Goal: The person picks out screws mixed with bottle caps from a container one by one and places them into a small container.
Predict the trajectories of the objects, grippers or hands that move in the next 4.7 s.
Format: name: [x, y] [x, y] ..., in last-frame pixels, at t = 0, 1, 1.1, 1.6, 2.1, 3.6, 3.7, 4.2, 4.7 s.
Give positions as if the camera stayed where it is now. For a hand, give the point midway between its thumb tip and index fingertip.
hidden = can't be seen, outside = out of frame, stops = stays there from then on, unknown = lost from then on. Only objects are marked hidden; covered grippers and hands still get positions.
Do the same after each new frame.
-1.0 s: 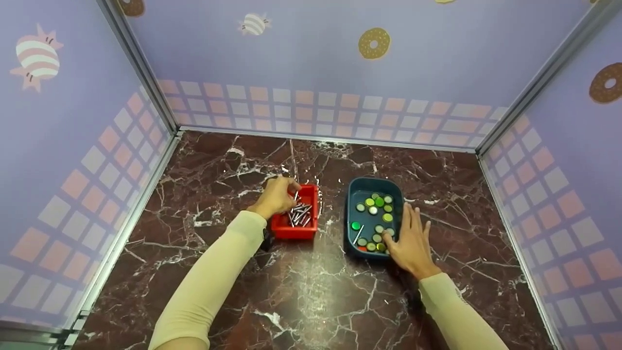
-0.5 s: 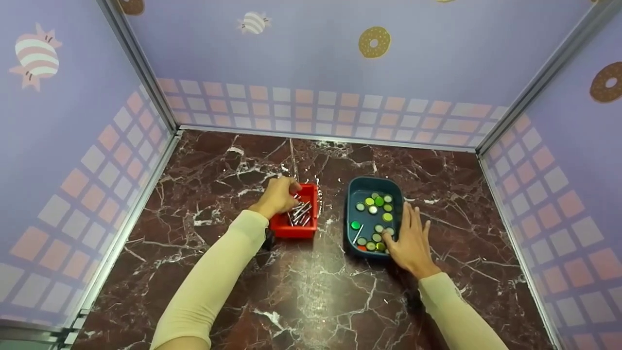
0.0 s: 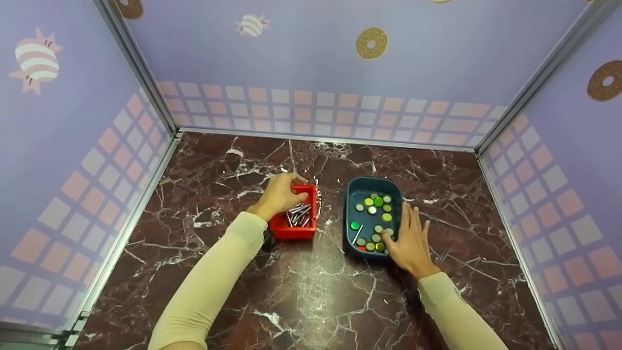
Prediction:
silver metal screw: [358, 234] [358, 234] [358, 234] [358, 234] [358, 234] hidden hidden hidden [369, 207]
left hand: [303, 185] [342, 190] [347, 192] [364, 200] [369, 210] [369, 222] [370, 222] [368, 217] [368, 205]

